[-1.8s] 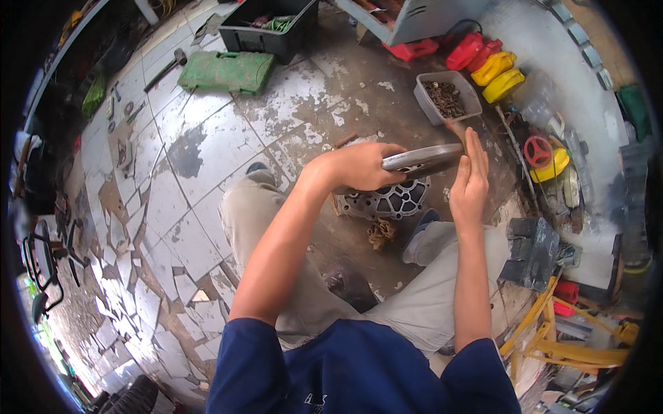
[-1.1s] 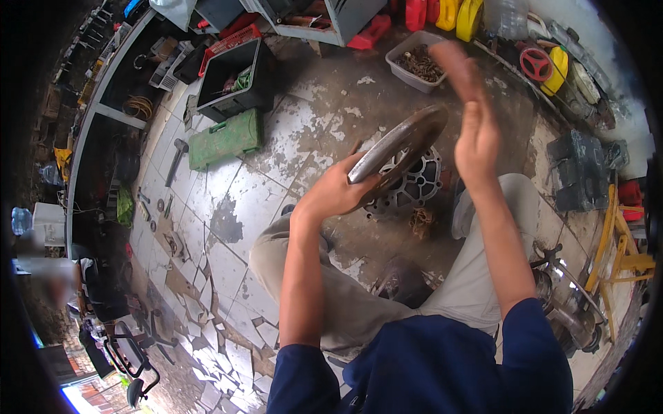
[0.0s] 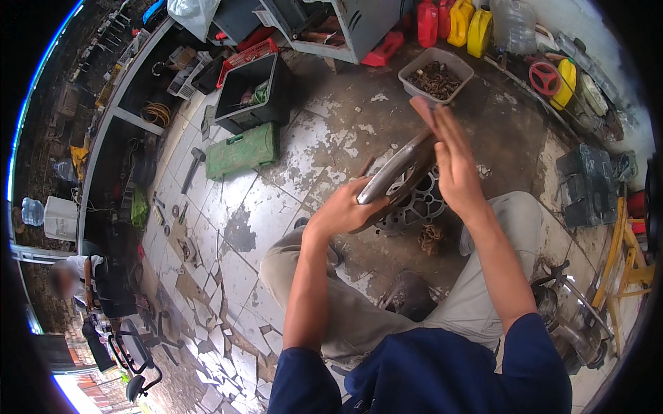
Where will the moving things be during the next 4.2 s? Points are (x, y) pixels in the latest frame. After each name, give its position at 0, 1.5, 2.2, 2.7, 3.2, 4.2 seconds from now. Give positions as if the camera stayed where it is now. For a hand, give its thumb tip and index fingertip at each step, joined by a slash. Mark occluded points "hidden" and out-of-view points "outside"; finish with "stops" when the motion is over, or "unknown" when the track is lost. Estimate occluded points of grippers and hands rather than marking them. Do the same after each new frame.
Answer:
reddish sandpaper piece: (424, 112) (413, 123) (419, 119) (416, 121) (427, 115) (425, 123)
left hand: (388, 200)/(381, 186) (383, 201)/(377, 180) (384, 199)/(375, 169) stops
right hand: (438, 143)/(437, 112) (423, 150)/(416, 132) (426, 143)/(418, 125) (430, 148)/(424, 132) (438, 144)/(435, 123) (427, 150)/(425, 131)

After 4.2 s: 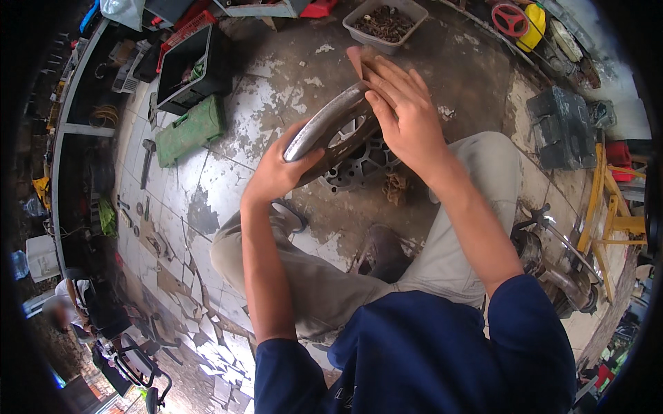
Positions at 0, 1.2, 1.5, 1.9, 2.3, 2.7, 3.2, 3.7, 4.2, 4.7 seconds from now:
reddish sandpaper piece: (360, 61) (360, 55) (358, 59) (360, 53) (356, 61) (365, 56) (373, 54) (366, 58) (363, 60) (371, 59)
right hand: (367, 92)/(362, 70) (371, 90)/(364, 66) (373, 90)/(366, 65) (373, 87)/(367, 56) (367, 93)/(361, 67) (372, 81)/(368, 60) (382, 75)/(374, 57) (379, 80)/(373, 60) (380, 79)/(368, 59) (382, 80)/(377, 65)

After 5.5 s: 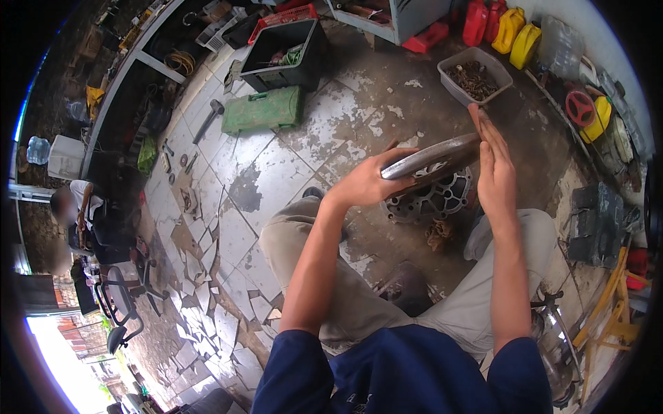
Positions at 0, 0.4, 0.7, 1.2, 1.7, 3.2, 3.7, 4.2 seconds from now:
left hand: (415, 184)/(414, 150) (414, 182)/(415, 148) (411, 183)/(407, 150) (406, 183)/(406, 153) (405, 180)/(404, 152) (401, 179)/(395, 158) (405, 171)/(400, 133) (405, 172)/(401, 134)
right hand: (487, 139)/(481, 118) (488, 137)/(483, 116) (485, 137)/(479, 116) (481, 139)/(479, 121) (481, 140)/(477, 121) (484, 126)/(479, 114) stops

